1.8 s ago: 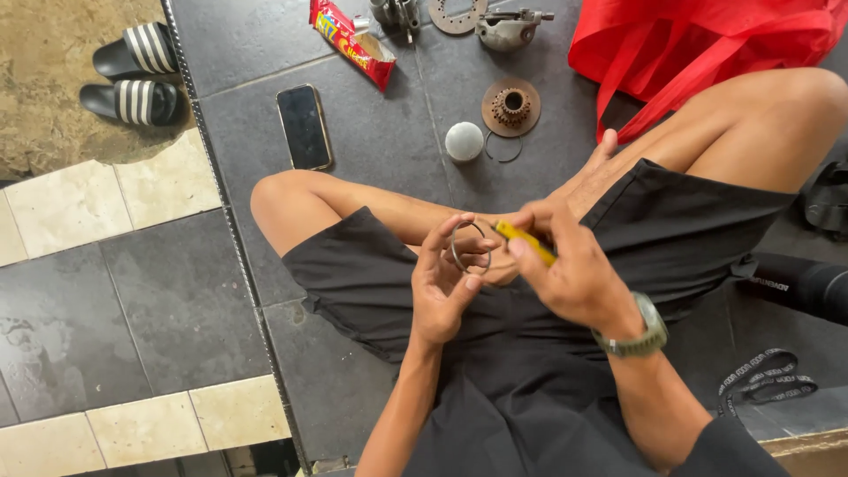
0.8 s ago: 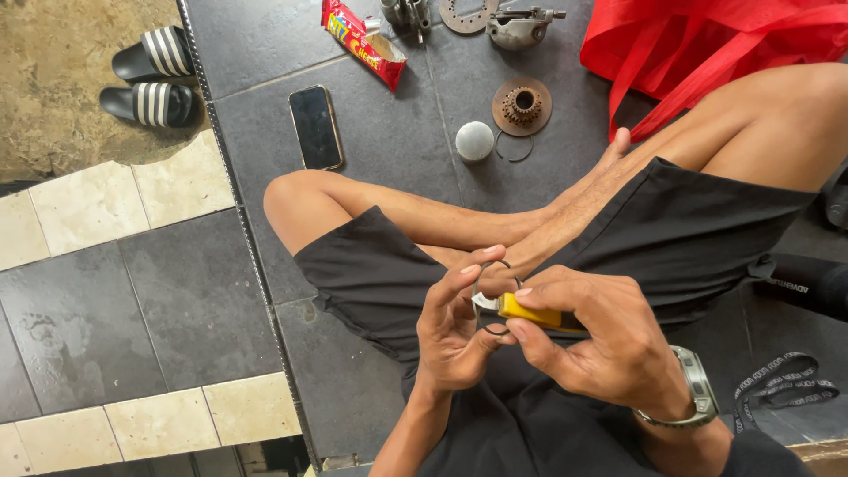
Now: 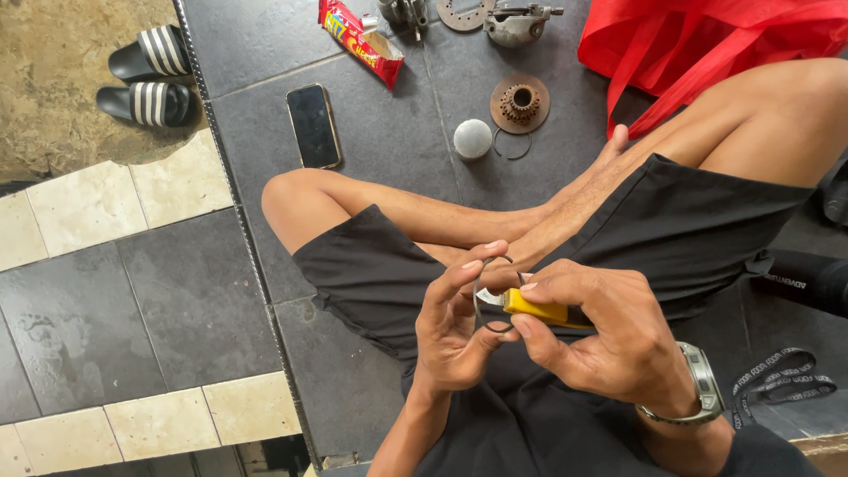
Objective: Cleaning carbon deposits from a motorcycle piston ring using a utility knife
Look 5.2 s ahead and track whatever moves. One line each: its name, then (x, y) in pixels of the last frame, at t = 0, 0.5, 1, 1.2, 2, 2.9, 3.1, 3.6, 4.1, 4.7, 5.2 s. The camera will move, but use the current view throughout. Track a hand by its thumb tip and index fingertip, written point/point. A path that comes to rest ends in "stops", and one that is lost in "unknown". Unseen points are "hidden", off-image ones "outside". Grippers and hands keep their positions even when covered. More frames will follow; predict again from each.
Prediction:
left hand: (519, 333)/(479, 266) (519, 333)/(483, 274) (520, 334)/(479, 265) (519, 335)/(480, 267) (505, 338)/(471, 259) (487, 339)/(471, 259) (486, 338)/(469, 262) (489, 339)/(469, 263) (491, 341)/(469, 266) (490, 341)/(471, 255) (498, 343)/(474, 256)
right hand: (520, 325)/(532, 293) (523, 313)/(535, 287) (517, 327)/(531, 296) (521, 315)/(532, 288) (510, 318)/(518, 290) (501, 319)/(509, 291) (502, 325)/(509, 293) (503, 315)/(513, 293) (500, 317)/(511, 290) (502, 314)/(507, 288) (505, 312)/(513, 286)

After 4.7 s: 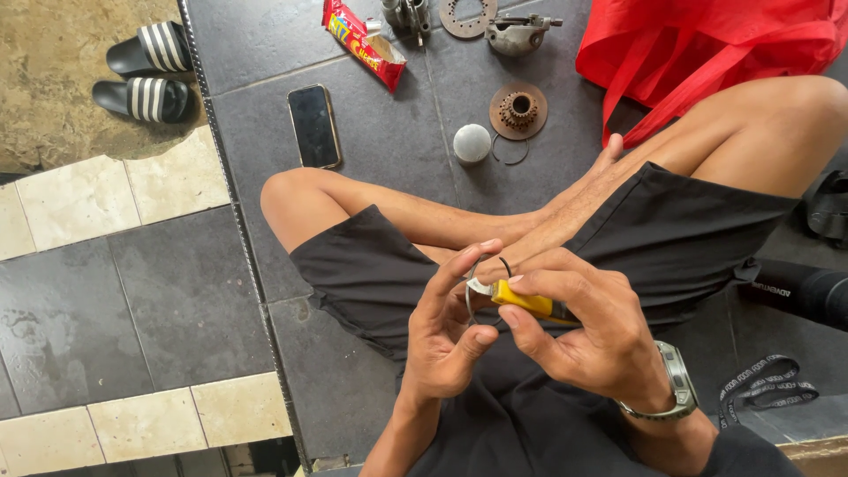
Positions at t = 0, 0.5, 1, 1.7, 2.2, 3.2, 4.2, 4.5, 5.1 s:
yellow utility knife: (531, 302) (534, 299) (537, 298) (537, 296) (538, 294) (539, 292) (543, 290) (561, 287) (551, 297)
left hand: (495, 337)/(478, 252) (503, 339)/(481, 253) (505, 337)/(479, 255) (501, 335)/(479, 254) (503, 332)/(481, 252) (502, 332)/(481, 254) (507, 327)/(481, 249) (502, 335)/(469, 250) (469, 319)/(469, 250)
right hand: (507, 311)/(513, 285) (510, 309)/(519, 284) (513, 305)/(521, 281) (513, 304)/(522, 277) (515, 302)/(524, 275) (517, 303)/(523, 273) (518, 297)/(527, 268) (534, 293)/(548, 266) (524, 306)/(532, 273)

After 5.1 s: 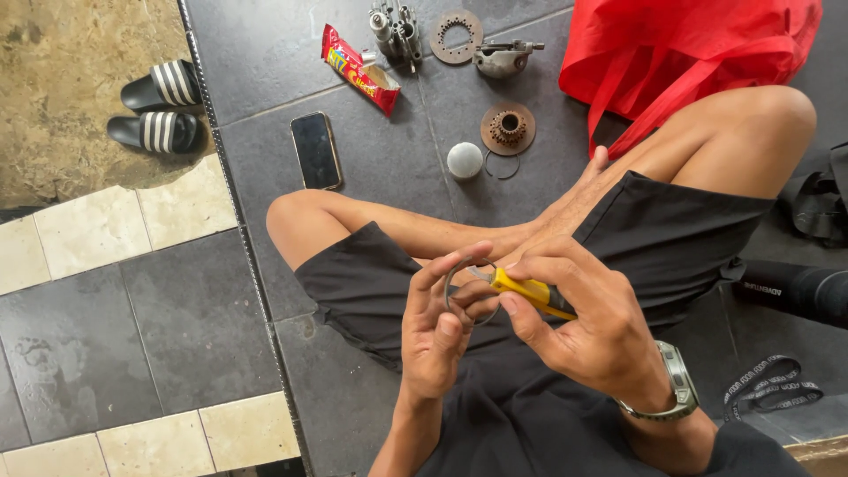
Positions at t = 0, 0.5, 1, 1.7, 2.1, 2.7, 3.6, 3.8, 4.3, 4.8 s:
thin metal piston ring: (473, 293) (476, 288) (477, 289) (477, 288) (478, 289) (463, 300) (457, 300) (455, 299) (460, 299) (464, 292)
yellow utility knife: (530, 291) (522, 293) (520, 300) (521, 296) (524, 291) (548, 283) (547, 282) (546, 282) (547, 278) (519, 295)
left hand: (456, 318)/(455, 253) (477, 324)/(461, 257) (477, 327)/(458, 258) (484, 327)/(459, 259) (486, 328)/(459, 264) (446, 333)/(439, 257) (435, 332)/(434, 258) (431, 328)/(433, 255) (481, 344)/(420, 259) (484, 341)/(412, 262)
right hand: (507, 302)/(511, 270) (499, 302)/(502, 275) (499, 313)/(499, 283) (500, 305)/(500, 277) (501, 300)/(502, 271) (522, 287)/(535, 260) (524, 286)/(534, 258) (525, 288)/(534, 258) (530, 287)/(535, 255) (505, 311)/(503, 281)

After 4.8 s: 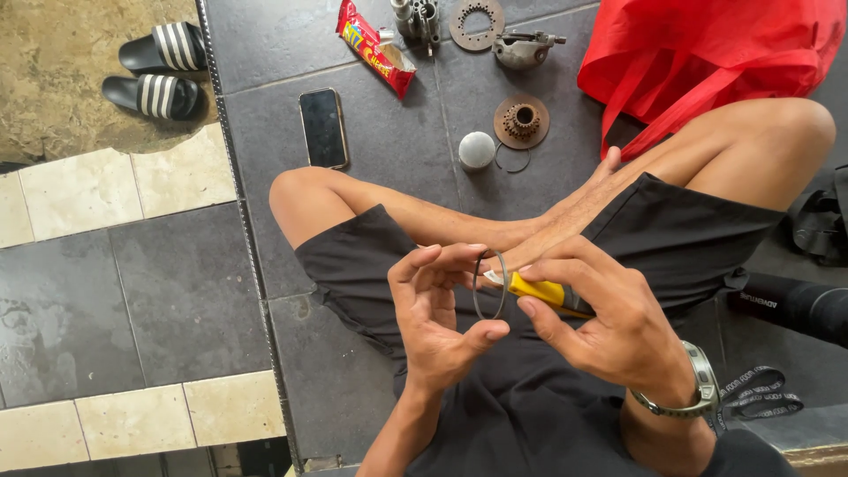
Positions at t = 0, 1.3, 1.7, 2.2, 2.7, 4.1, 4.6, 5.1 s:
thin metal piston ring: (489, 285) (489, 285) (508, 294) (510, 301) (503, 299) (498, 287) stops
yellow utility knife: (543, 291) (555, 277) (569, 278) (576, 278) (557, 282) (517, 290) stops
left hand: (507, 336)/(435, 251) (515, 313)/(443, 245) (529, 362)/(469, 243) (509, 354)/(451, 248) (503, 355)/(454, 285) (499, 338)/(434, 275) stops
right hand: (526, 307)/(528, 277) (504, 264)/(516, 242) (511, 258)/(521, 252) (517, 276)/(530, 265) (563, 297)/(549, 266) (507, 303)/(512, 285) stops

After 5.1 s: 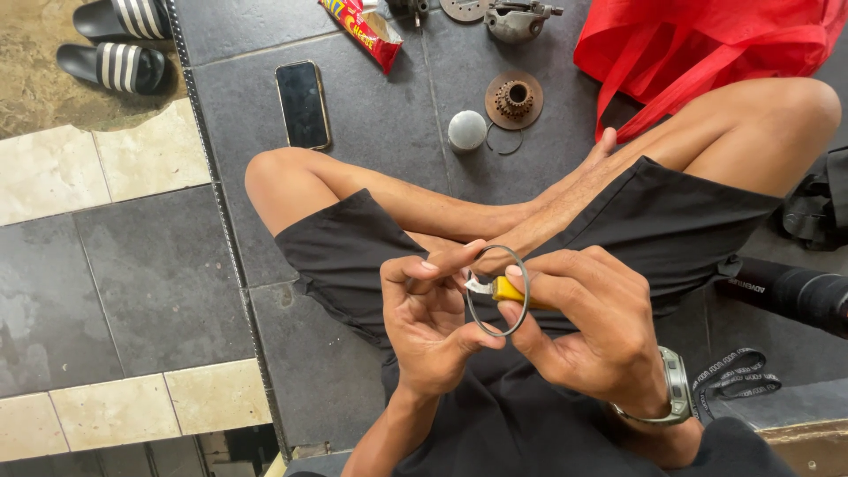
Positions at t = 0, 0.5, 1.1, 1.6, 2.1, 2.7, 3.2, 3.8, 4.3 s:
yellow utility knife: (518, 291) (518, 299) (524, 288) (529, 292) (529, 298) (528, 304) (529, 298) (532, 283) (535, 284)
right hand: (503, 303)/(514, 288) (505, 316)/(512, 293) (506, 299)/(519, 279) (508, 308)/(524, 283) (511, 316)/(521, 293) (514, 319)/(519, 296) (511, 315)/(515, 288) (511, 293)/(527, 275) (515, 295)/(530, 273)

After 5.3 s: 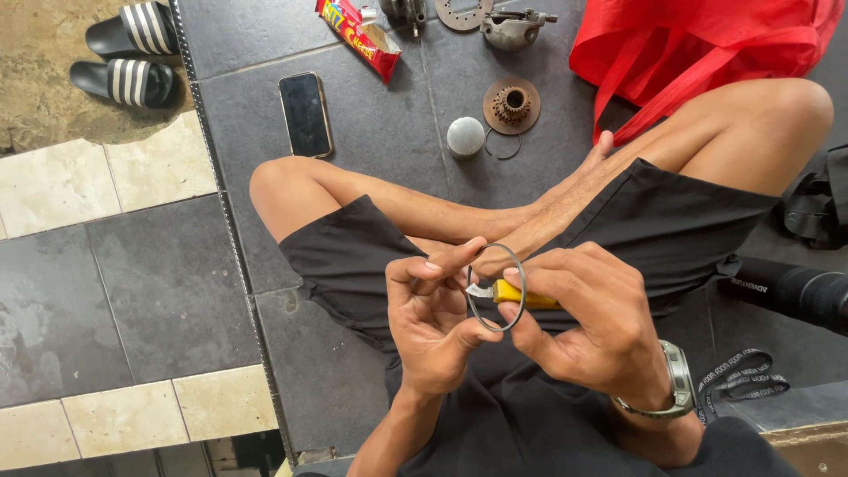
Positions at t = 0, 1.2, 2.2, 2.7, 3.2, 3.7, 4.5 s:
thin metal piston ring: (496, 288) (496, 286) (489, 284) (473, 282) stops
left hand: (500, 335)/(432, 277) (500, 333)/(434, 276) (492, 332)/(432, 271) (473, 328)/(428, 263) (465, 325)/(430, 256) stops

